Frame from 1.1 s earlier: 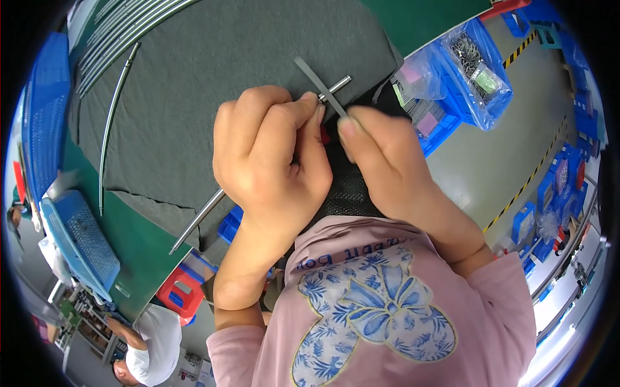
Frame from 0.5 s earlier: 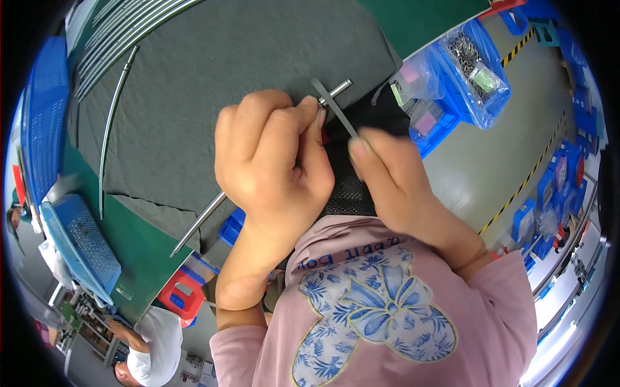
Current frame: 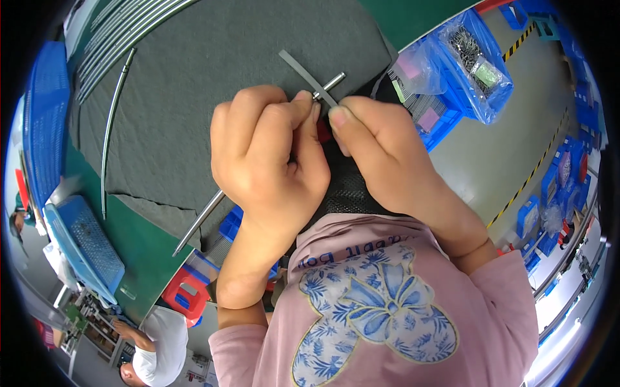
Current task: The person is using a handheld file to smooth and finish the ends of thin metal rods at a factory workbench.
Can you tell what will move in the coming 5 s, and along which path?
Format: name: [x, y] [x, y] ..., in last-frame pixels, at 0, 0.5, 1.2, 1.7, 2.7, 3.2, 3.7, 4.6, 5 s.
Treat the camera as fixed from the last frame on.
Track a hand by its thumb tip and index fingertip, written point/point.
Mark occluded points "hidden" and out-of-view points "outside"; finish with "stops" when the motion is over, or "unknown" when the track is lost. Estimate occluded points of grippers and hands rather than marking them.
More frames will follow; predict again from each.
flat metal hand file: [316, 85] [413, 74] [405, 54] [389, 48] [394, 77] [454, 46] hidden outside outside
thin steel rod with collar: [256, 157] [253, 160] [252, 163] [255, 161] [257, 187] [260, 181] [234, 166] [230, 180] [230, 185]
left hand: [305, 111]/[305, 109] [301, 111]/[299, 109] [303, 109]/[300, 108] [307, 111]/[305, 107] [301, 148]/[292, 147] [316, 148]/[305, 146] [285, 121]/[274, 125] [284, 143]/[271, 144] [284, 144]/[273, 145]
right hand: [335, 121]/[346, 139] [374, 87]/[385, 89] [359, 96]/[384, 87] [349, 85]/[362, 82] [362, 136]/[352, 104] [418, 70]/[420, 70] unknown

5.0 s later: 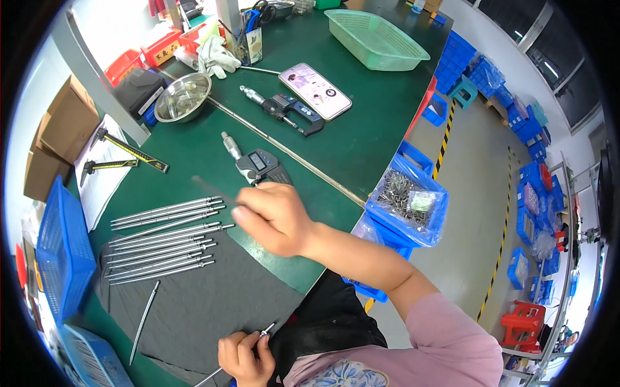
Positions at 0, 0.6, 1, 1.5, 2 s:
flat metal hand file: [229, 199] [200, 177] [194, 173] [350, 219] [318, 305]
left hand: [261, 337]/[254, 339] [261, 337]/[254, 339] [260, 336]/[254, 338] [269, 328]/[261, 328] [274, 331]/[268, 331]
right hand: [238, 208]/[255, 215] [211, 189]/[224, 193] [205, 182]/[220, 186] [330, 251]/[325, 249] [325, 318]/[323, 324]

